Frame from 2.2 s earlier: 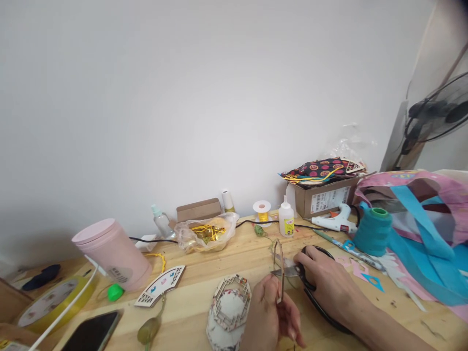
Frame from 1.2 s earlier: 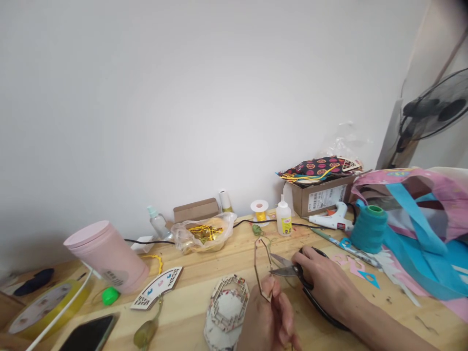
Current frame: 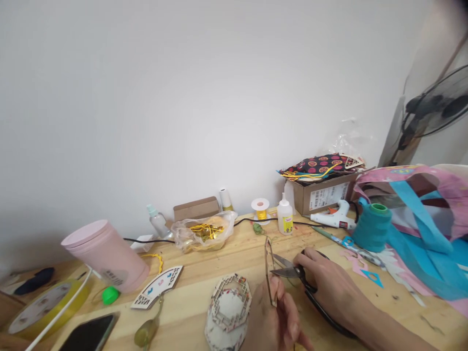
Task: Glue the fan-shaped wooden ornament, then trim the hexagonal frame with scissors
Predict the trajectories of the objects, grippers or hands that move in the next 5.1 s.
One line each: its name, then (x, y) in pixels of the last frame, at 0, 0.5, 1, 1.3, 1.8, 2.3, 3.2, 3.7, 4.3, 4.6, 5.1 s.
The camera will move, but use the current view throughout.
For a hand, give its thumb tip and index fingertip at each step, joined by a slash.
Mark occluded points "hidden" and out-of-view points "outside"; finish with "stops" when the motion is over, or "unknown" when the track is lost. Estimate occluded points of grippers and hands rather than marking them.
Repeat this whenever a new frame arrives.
wooden polygon frame: (271, 270) (268, 269) (267, 267) (257, 265) (280, 266) (278, 263) (278, 261) (284, 256) (281, 258) (280, 261) (278, 267)
black-handled scissors: (301, 275) (300, 275) (305, 264) (327, 263) (324, 259) (327, 267) (323, 268) (324, 260) (319, 263) (314, 267) (320, 260)
left hand: (275, 269)/(287, 299) (269, 270)/(285, 297) (272, 265)/(284, 295) (270, 271)/(275, 294) (285, 287)/(284, 313) (292, 279)/(296, 297) (291, 279)/(296, 300) (287, 278)/(295, 295) (266, 261)/(271, 299) (287, 274)/(293, 304) (284, 281)/(292, 315)
right hand: (316, 280)/(299, 276) (316, 277)/(301, 275) (319, 266)/(303, 261) (312, 255)/(305, 249) (297, 260)/(299, 255) (300, 263)/(303, 266) (298, 265)/(305, 273) (297, 261)/(300, 258) (297, 265)/(300, 269) (293, 274)/(301, 282) (297, 257)/(296, 260)

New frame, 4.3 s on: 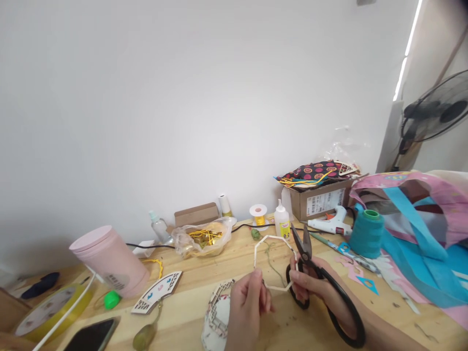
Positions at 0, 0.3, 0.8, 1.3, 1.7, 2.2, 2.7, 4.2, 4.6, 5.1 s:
wooden polygon frame: (275, 263) (274, 267) (272, 273) (256, 275) (248, 276) (245, 279) (249, 277) (248, 283) (247, 281) (250, 279)
black-handled scissors: (311, 268) (306, 272) (312, 266) (304, 270) (293, 279) (298, 272) (295, 280) (300, 268) (295, 277) (296, 278)
left hand: (260, 266)/(264, 304) (281, 279)/(287, 309) (278, 286)/(285, 320) (278, 282)/(286, 306) (271, 277)/(276, 296) (270, 278)/(274, 297) (269, 278)/(279, 286) (272, 282)/(288, 296) (268, 278)/(281, 289) (271, 279)/(284, 290)
right hand: (289, 270)/(294, 274) (285, 279)/(293, 287) (290, 262)/(290, 265) (294, 274)/(288, 265) (305, 283)/(289, 276) (311, 279)/(296, 272) (306, 285)/(293, 279) (313, 275)/(298, 267) (310, 281)/(296, 277) (308, 284)/(294, 278)

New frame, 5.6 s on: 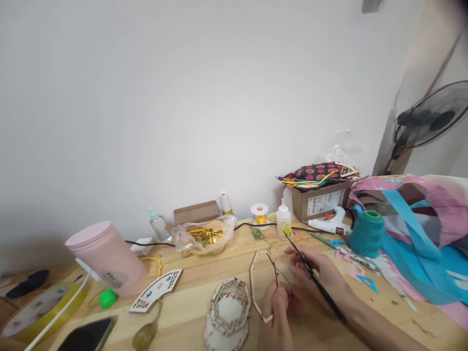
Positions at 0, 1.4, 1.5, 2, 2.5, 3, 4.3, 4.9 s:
wooden polygon frame: (264, 284) (278, 276) (279, 274) (262, 273) (252, 274) (252, 274) stops
black-handled scissors: (309, 270) (317, 264) (317, 263) (310, 263) (298, 275) (301, 274) (301, 275) (300, 278)
left hand: (282, 287)/(296, 297) (299, 299)/(298, 326) (305, 296)/(306, 319) (282, 279)/(289, 307) (274, 276)/(280, 298) (274, 275)/(287, 300) (275, 278)/(281, 302) (281, 280)/(285, 297)
right hand: (296, 265)/(286, 257) (294, 271)/(290, 257) (295, 269)/(291, 256) (294, 270)/(290, 259) (311, 284)/(294, 274) (315, 283)/(298, 277) (314, 280)/(299, 274) (314, 284)/(299, 280)

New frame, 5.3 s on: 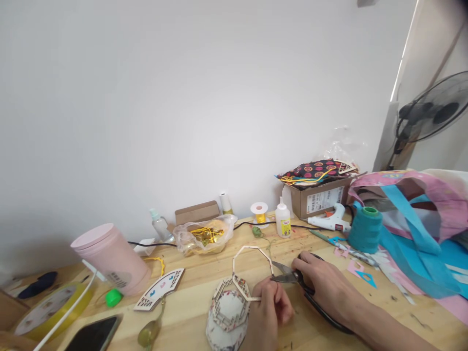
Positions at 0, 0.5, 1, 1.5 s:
right hand: (315, 285)/(300, 282) (313, 281)/(300, 280) (316, 275)/(302, 271) (314, 281)/(300, 279)

